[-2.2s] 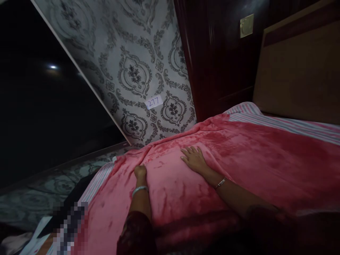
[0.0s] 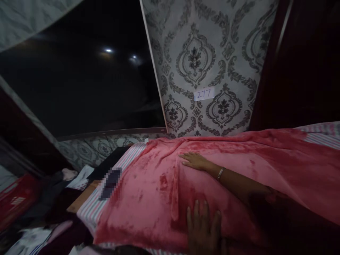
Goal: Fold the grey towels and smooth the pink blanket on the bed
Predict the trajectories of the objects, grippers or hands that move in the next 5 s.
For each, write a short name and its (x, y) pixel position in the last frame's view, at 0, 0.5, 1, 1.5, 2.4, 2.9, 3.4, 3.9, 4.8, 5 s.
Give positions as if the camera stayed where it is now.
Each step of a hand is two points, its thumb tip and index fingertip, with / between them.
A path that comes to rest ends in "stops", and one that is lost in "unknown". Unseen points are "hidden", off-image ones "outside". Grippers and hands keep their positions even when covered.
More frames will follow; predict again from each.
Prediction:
left hand: (224, 233)/(218, 212) (200, 214)/(190, 193) (203, 222)/(191, 195) (194, 212)/(188, 192) (240, 239)/(243, 210) (243, 233)/(242, 208) (244, 205)/(252, 197) (260, 175)/(263, 162) (258, 164)/(254, 155) (260, 163)/(254, 155)
right hand: (181, 163)/(179, 155) (177, 179)/(171, 170) (176, 165)/(172, 163) (184, 159)/(180, 151) (211, 162)/(205, 155) (212, 158)/(208, 150) (262, 225)/(239, 199) stops

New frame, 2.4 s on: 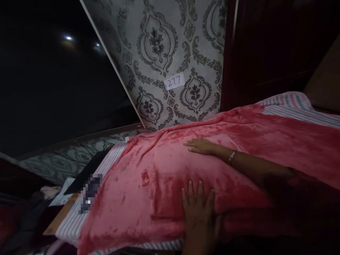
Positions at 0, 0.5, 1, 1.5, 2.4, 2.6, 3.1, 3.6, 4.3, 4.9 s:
left hand: (214, 213)/(214, 189) (215, 208)/(212, 187) (212, 187)/(219, 177) (228, 153)/(230, 142) (226, 144)/(224, 136) (227, 143)/(223, 137) (208, 163)/(211, 153) (199, 148)/(199, 141) (194, 160)/(196, 153) (173, 153)/(174, 147)
right hand: (188, 151)/(184, 145) (188, 147)/(185, 139) (227, 198)/(210, 180) (226, 198)/(210, 180) (226, 196)/(211, 178) (227, 196)/(211, 179) (206, 211)/(188, 198) (208, 206)/(189, 193) (196, 215)/(179, 202) (176, 219)/(158, 207)

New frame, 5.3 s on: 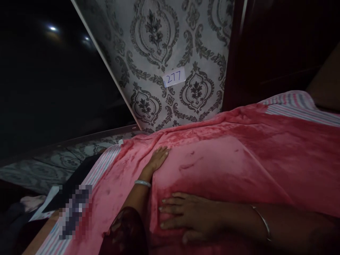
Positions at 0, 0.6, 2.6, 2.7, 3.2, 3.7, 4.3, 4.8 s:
folded pink plush blanket: (210, 181) (210, 181) (213, 194) (214, 194) (213, 194) (215, 196) (225, 201) (271, 245)
left hand: (167, 153)/(169, 150) (177, 195)/(175, 175) (159, 209)/(154, 197) (159, 209)/(154, 198) (154, 221)/(144, 198) (161, 236)/(152, 207) (146, 218)/(144, 202) (131, 142)/(132, 142)
right hand: (184, 243)/(160, 229) (212, 217)/(194, 201) (298, 204)/(282, 180) (300, 205)/(284, 180) (300, 217)/(287, 187) (293, 225)/(279, 197) (310, 200)/(288, 179) (297, 97)/(279, 99)

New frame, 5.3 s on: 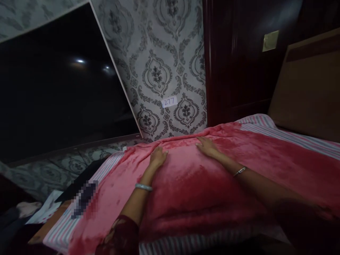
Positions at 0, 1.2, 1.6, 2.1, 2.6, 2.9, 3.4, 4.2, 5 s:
left hand: (169, 152)/(166, 147) (167, 165)/(161, 160) (195, 208)/(191, 188) (197, 208)/(195, 193) (196, 210)/(195, 193) (180, 213)/(179, 197) (180, 214)/(175, 200) (171, 212)/(173, 196) (218, 210)/(214, 189)
right hand: (195, 144)/(195, 139) (194, 155)/(193, 150) (176, 176)/(168, 170) (173, 158)/(170, 153) (173, 157)/(170, 151) (163, 187)/(154, 183) (155, 166)/(152, 163) (165, 170)/(159, 162) (192, 152)/(188, 148)

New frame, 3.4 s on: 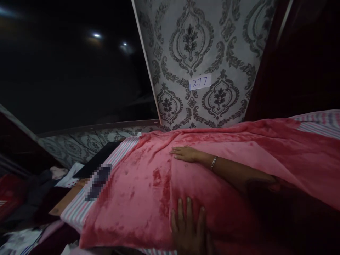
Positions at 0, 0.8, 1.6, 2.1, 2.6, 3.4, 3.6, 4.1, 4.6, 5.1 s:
left hand: (207, 226)/(203, 209) (197, 223)/(202, 205) (265, 237)/(265, 209) (266, 235)/(266, 207) (325, 254)/(318, 217) outside/(324, 222) outside/(328, 224) (274, 252)/(267, 219) (277, 253)/(263, 222) outside/(265, 222)
right hand: (173, 158)/(169, 154) (191, 168)/(182, 156) (224, 149)/(216, 143) (225, 146)/(218, 138) (265, 182)/(243, 169) (237, 145)/(230, 141) (239, 144)/(234, 137) (234, 196)/(215, 183) (209, 157)/(202, 148) (208, 154)/(203, 146)

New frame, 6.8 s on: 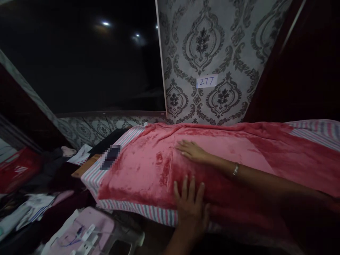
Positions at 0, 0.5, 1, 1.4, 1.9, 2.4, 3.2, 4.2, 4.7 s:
left hand: (206, 202)/(203, 183) (190, 196)/(188, 181) (188, 195)/(188, 180) (187, 193)/(187, 179) (206, 181)/(207, 166) (206, 180)/(206, 166) (175, 165)/(167, 157) (185, 160)/(181, 150) (192, 166)/(191, 154)
right hand: (180, 155)/(175, 148) (174, 150)/(170, 145) (175, 142)/(172, 141) (190, 146)/(187, 138) (229, 183)/(223, 168) (249, 188)/(245, 171) (275, 184)/(278, 170) (267, 176)/(261, 162) (239, 177)/(236, 162)

